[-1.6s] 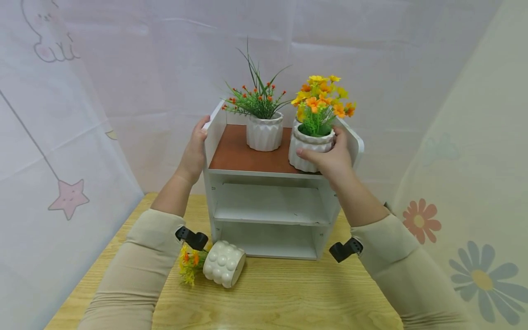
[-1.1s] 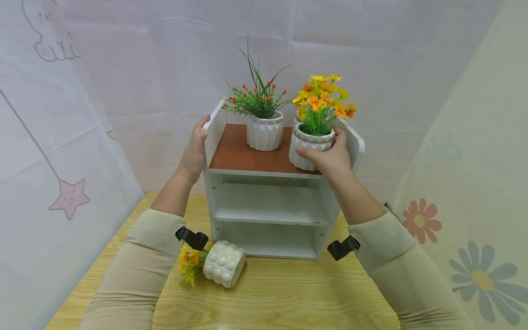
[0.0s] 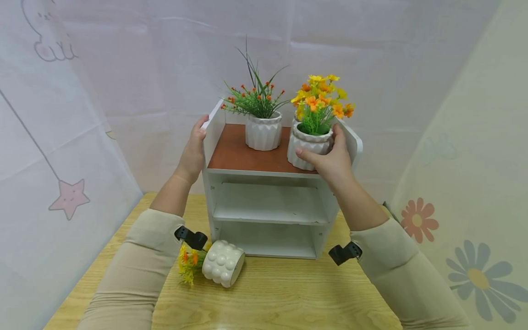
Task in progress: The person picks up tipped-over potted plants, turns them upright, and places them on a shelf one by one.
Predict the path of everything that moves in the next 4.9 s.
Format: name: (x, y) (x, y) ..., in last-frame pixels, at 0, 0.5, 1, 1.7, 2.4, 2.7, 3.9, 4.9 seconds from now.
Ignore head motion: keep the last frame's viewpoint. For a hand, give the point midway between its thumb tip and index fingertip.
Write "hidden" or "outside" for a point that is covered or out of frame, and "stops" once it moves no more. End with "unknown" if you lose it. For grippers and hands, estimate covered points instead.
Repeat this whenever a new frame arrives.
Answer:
right hand: (325, 135) (328, 136) (324, 143) (313, 153) (290, 170) (279, 179) (247, 219) (230, 243)

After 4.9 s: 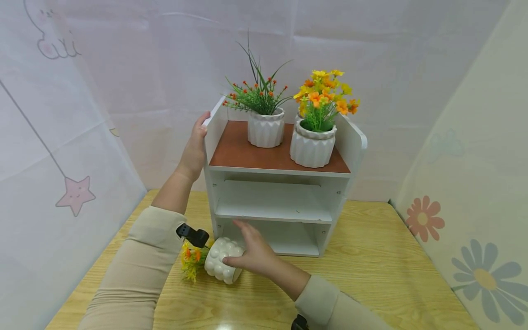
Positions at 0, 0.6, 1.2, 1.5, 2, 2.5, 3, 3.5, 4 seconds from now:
cream bumpy pot with yellow sunflowers: (218, 258) (217, 258) (215, 258) (215, 258) (215, 259) (220, 259) (223, 259) (228, 259) (235, 259)
right hand: (232, 240) (224, 252) (221, 257) (221, 259) (222, 259) (228, 260) (233, 262) (240, 260) (247, 262)

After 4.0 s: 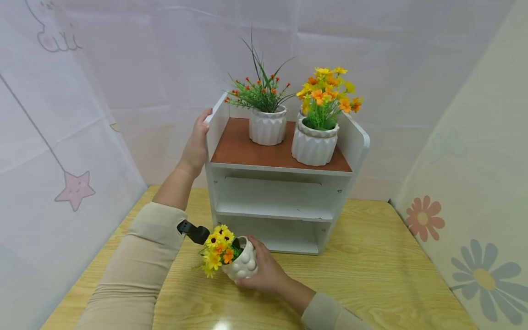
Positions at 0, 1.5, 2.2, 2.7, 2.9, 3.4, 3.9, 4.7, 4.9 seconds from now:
cream bumpy pot with yellow sunflowers: (235, 257) (251, 266) (255, 272) (255, 272) (255, 272) (252, 273) (251, 274) (252, 269) (253, 263)
right hand: (247, 260) (261, 267) (263, 272) (266, 272) (268, 271) (264, 270) (257, 273) (258, 267) (260, 262)

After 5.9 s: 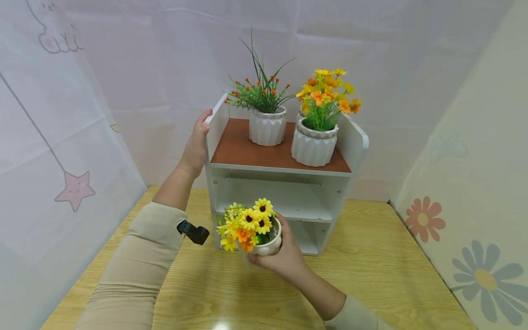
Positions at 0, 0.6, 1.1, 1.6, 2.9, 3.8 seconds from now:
cream bumpy pot with yellow sunflowers: (259, 236) (260, 218) (262, 195) (262, 173) (256, 137) (257, 135)
right hand: (266, 234) (268, 215) (272, 192) (273, 168) (266, 132) (267, 130)

